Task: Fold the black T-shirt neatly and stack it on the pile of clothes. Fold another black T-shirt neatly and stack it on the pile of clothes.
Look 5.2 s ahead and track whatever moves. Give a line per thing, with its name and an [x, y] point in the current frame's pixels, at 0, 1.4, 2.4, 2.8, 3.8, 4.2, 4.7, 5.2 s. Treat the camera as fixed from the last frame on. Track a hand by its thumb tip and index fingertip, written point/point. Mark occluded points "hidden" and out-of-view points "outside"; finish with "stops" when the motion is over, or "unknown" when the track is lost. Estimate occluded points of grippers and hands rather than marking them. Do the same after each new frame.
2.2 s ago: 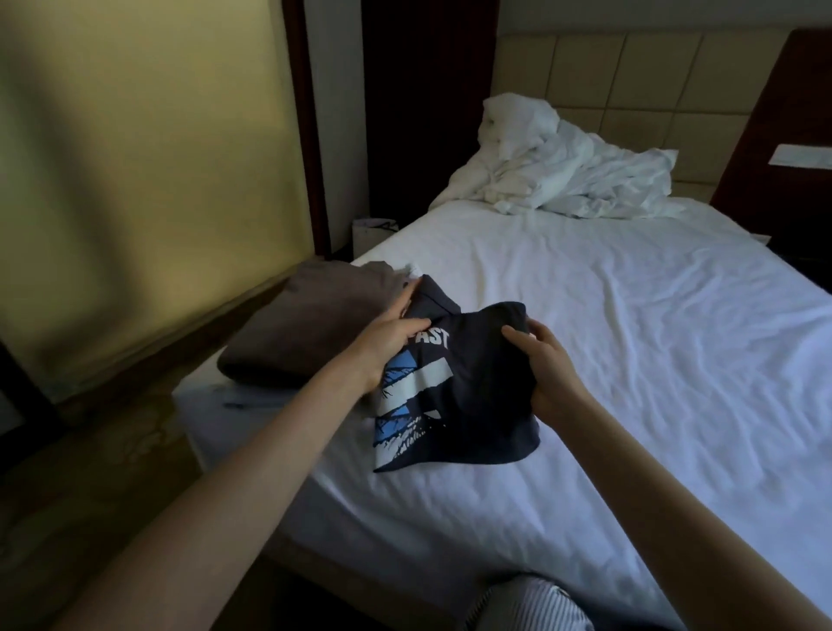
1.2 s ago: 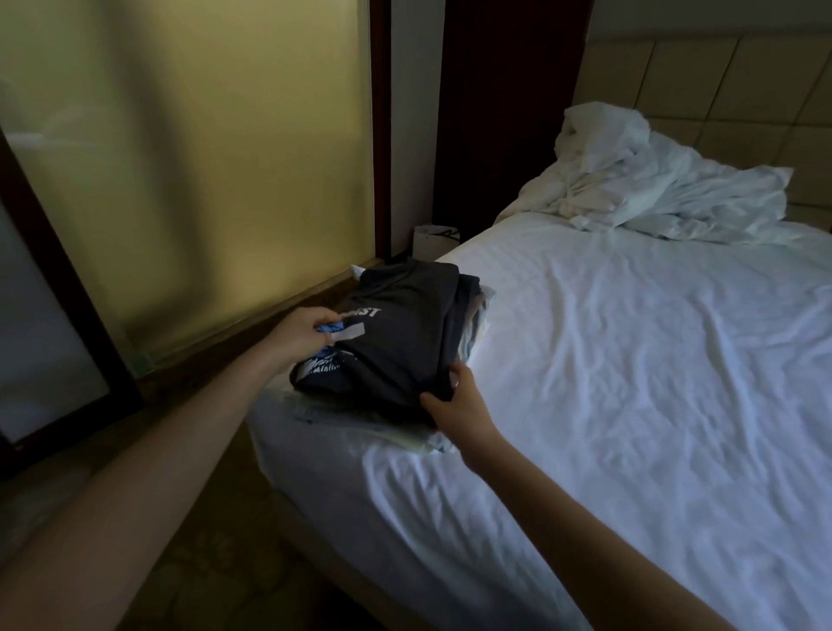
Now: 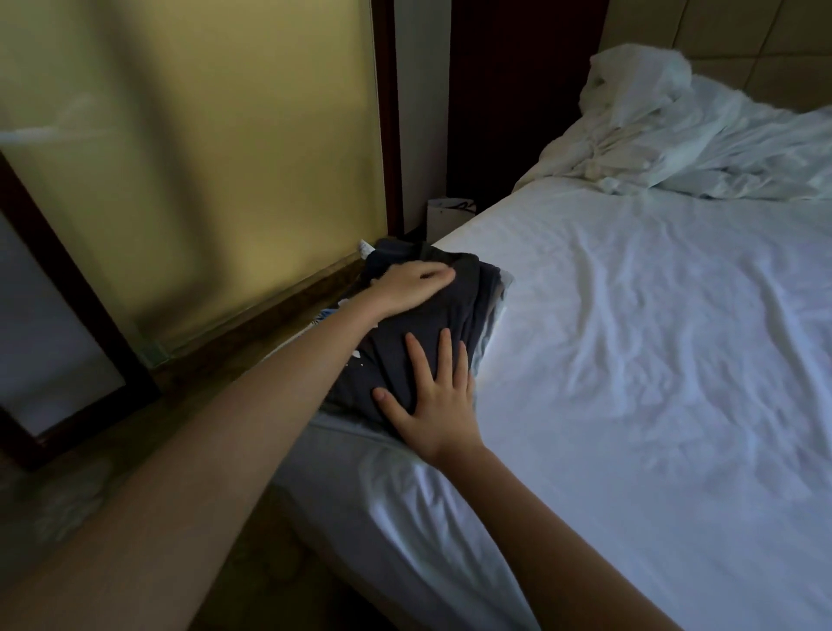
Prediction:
left hand: [454, 268]/[450, 266] outside outside outside outside outside outside outside
right hand: [372, 387]/[409, 328] outside outside outside unknown

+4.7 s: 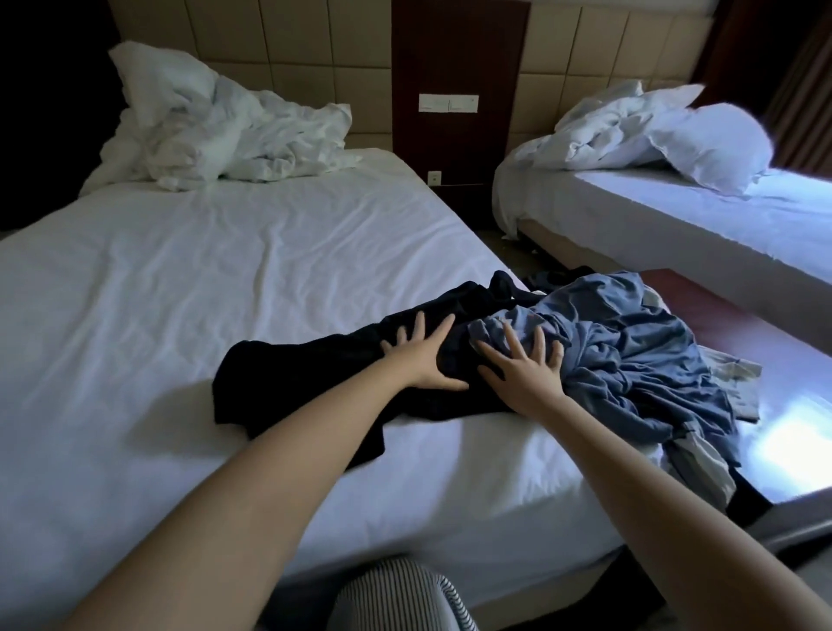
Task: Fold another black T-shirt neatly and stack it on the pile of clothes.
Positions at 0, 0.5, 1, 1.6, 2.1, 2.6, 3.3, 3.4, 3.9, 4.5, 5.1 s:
black smiley-face T-shirt: [383, 364] [405, 360] [307, 399] [326, 388] [282, 372] [191, 339] outside outside [126, 390] [165, 433] [138, 263]
left hand: [465, 386]/[448, 315] [427, 339]/[416, 332] [284, 380]/[297, 382] [342, 363]/[329, 331] [271, 321]/[262, 313] [140, 292]/[144, 270] outside outside [95, 296]/[88, 321] [117, 344]/[142, 335] outside
right hand: [480, 365]/[478, 339] [540, 359]/[545, 348] [399, 339]/[406, 339] [361, 342]/[411, 313] [372, 325]/[390, 330] [302, 222]/[323, 208] [306, 77]/[304, 80] [321, 170]/[315, 137] [358, 254]/[352, 260] [372, 332]/[380, 323] [366, 127]/[356, 113]

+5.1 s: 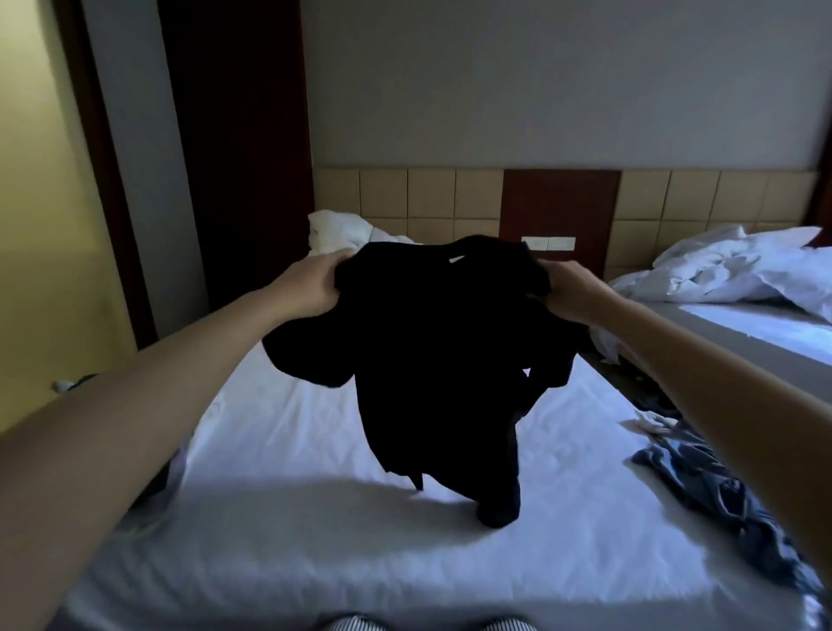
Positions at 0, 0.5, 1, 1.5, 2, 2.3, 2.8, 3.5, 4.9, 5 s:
black smiley-face T-shirt: [435, 358] [444, 430] [435, 469] [432, 285] [426, 380] [427, 388] [427, 396] [436, 455] [426, 476] [422, 477]
left hand: [355, 283]/[369, 273] [355, 369]/[333, 373] [346, 432]/[342, 416] [358, 222]/[360, 218] [394, 420]/[384, 409] [380, 433]/[381, 420] [364, 462]/[360, 447] [350, 547]/[367, 525] [294, 454]/[285, 461] [278, 447]/[283, 454]
right hand: [531, 290]/[523, 281] [524, 383]/[521, 380] [515, 431]/[497, 398] [493, 229]/[490, 217] [474, 424]/[480, 404] [489, 438]/[479, 415] [513, 450]/[509, 444] [541, 551]/[533, 530] [295, 567]/[305, 514] [298, 562]/[297, 516]

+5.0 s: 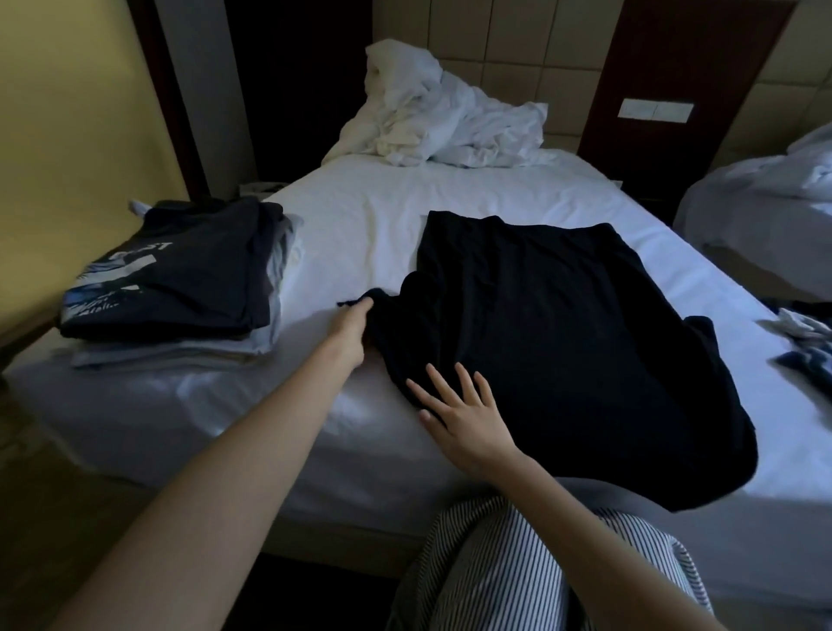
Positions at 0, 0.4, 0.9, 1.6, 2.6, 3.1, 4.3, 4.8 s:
black smiley-face T-shirt: [546, 349] [530, 351] [554, 349] [564, 347] [551, 329] [565, 327] [567, 346] [552, 350]
left hand: [375, 300]/[377, 309] [316, 320]/[341, 312] [447, 343]/[454, 334] [480, 357]/[480, 334] [715, 317]/[723, 325] [775, 330]/[779, 328] [733, 348]/[740, 342] [660, 332]/[628, 333]
right hand: [425, 413]/[407, 370] [405, 444]/[390, 398] [482, 410]/[474, 399] [486, 403]/[485, 365] [804, 430]/[782, 427] [804, 420]/[810, 418] [769, 414]/[758, 391] [740, 455]/[743, 407]

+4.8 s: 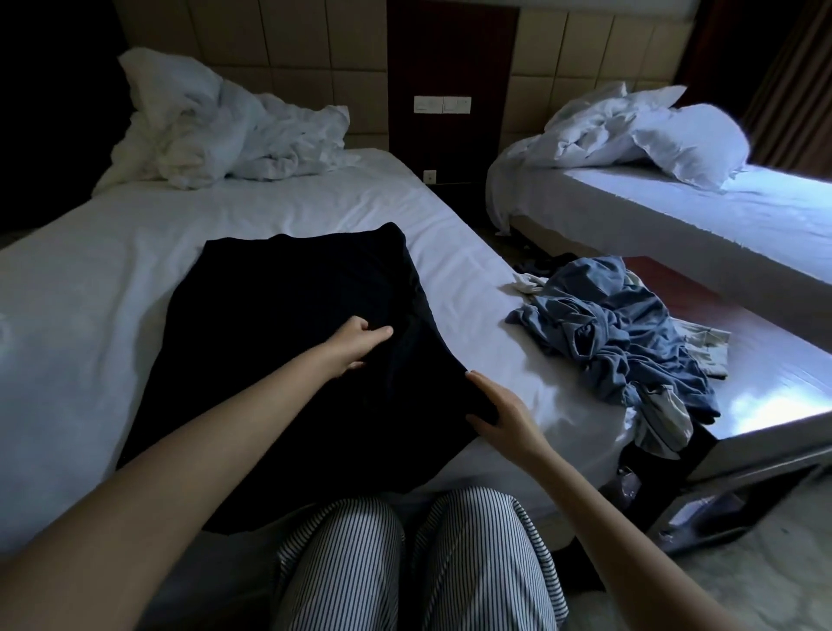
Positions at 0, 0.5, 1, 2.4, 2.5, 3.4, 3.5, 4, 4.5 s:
black smiley-face T-shirt: [302, 371] [296, 368] [294, 368] [301, 377] [303, 381] [290, 392] [284, 414] [248, 584] [277, 406]
left hand: [393, 327]/[378, 331] [407, 323]/[398, 339] [383, 315]/[378, 315] [269, 443]/[255, 435] [233, 501]/[226, 466] [166, 476]/[184, 476] [149, 486]/[154, 515] outside [105, 321]/[113, 334]
right hand: [467, 417]/[468, 373] [466, 416]/[457, 376] [464, 415]/[454, 383] [417, 490]/[393, 423] [413, 482]/[398, 421] [437, 434]/[442, 458] [438, 441]/[450, 464] [462, 494]/[467, 514] [385, 282]/[409, 303]

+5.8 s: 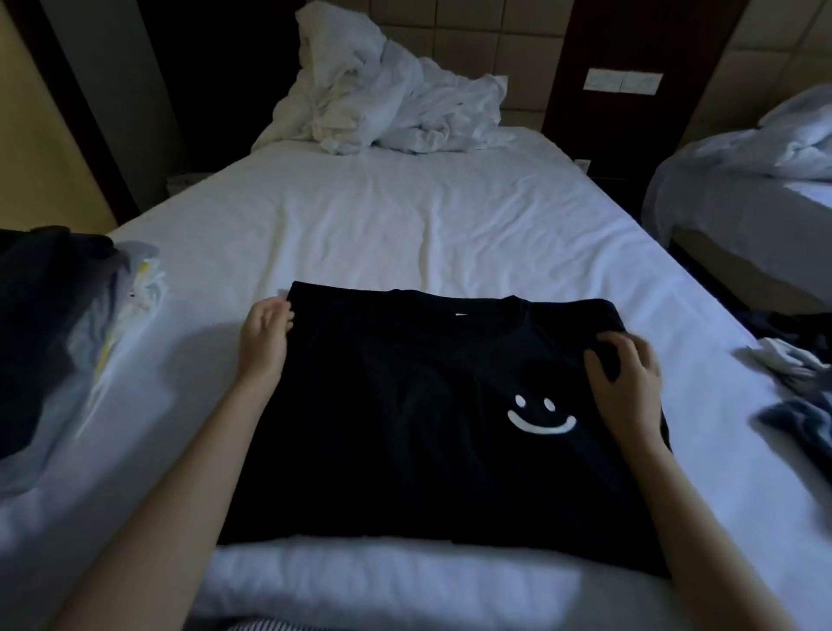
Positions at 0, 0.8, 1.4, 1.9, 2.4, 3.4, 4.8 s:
black smiley-face T-shirt: [445, 423] [452, 430] [454, 448] [456, 458] [462, 450] [511, 468] [624, 466]
left hand: [285, 305]/[290, 303] [234, 478]/[216, 470] [210, 494]/[163, 548] [204, 505]/[180, 529] [187, 488]/[164, 512] [331, 402]/[326, 389] [596, 435]/[583, 403]
right hand: [587, 352]/[597, 340] [680, 529]/[676, 532] [720, 529]/[732, 576] [770, 537]/[773, 594] [768, 545]/[771, 572] [766, 546]/[755, 547] [722, 490]/[717, 436]

